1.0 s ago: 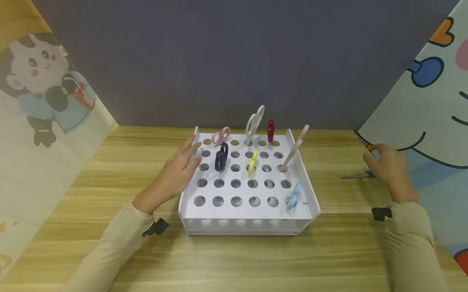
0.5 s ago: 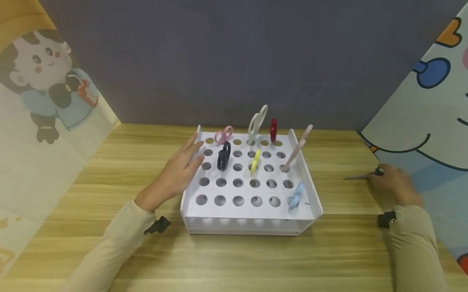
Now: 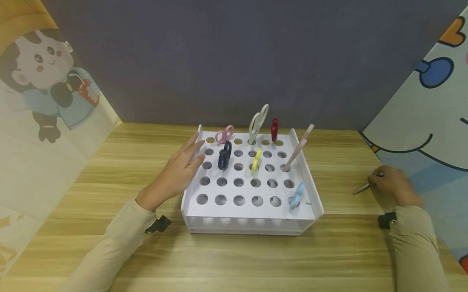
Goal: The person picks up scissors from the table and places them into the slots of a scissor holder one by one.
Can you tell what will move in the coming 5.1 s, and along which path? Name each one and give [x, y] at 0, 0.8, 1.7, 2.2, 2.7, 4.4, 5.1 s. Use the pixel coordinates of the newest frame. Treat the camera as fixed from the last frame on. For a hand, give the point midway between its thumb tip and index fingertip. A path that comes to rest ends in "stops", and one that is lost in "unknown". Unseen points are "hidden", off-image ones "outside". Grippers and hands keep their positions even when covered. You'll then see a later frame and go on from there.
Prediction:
dark blue-handled scissors: [371, 183] [377, 196] [375, 175] [372, 167] [366, 158] hidden [249, 172]
right hand: [378, 177] [380, 183] [382, 158] [384, 148] [382, 141] unknown

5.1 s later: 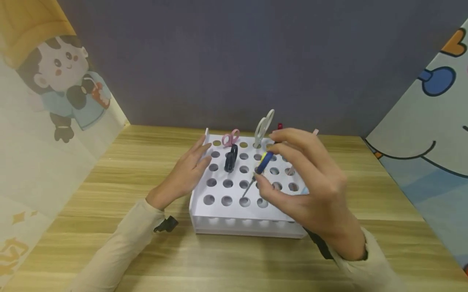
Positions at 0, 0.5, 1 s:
dark blue-handled scissors: [258, 172] [228, 182] [224, 199]
right hand: [267, 161] [230, 178] [224, 196]

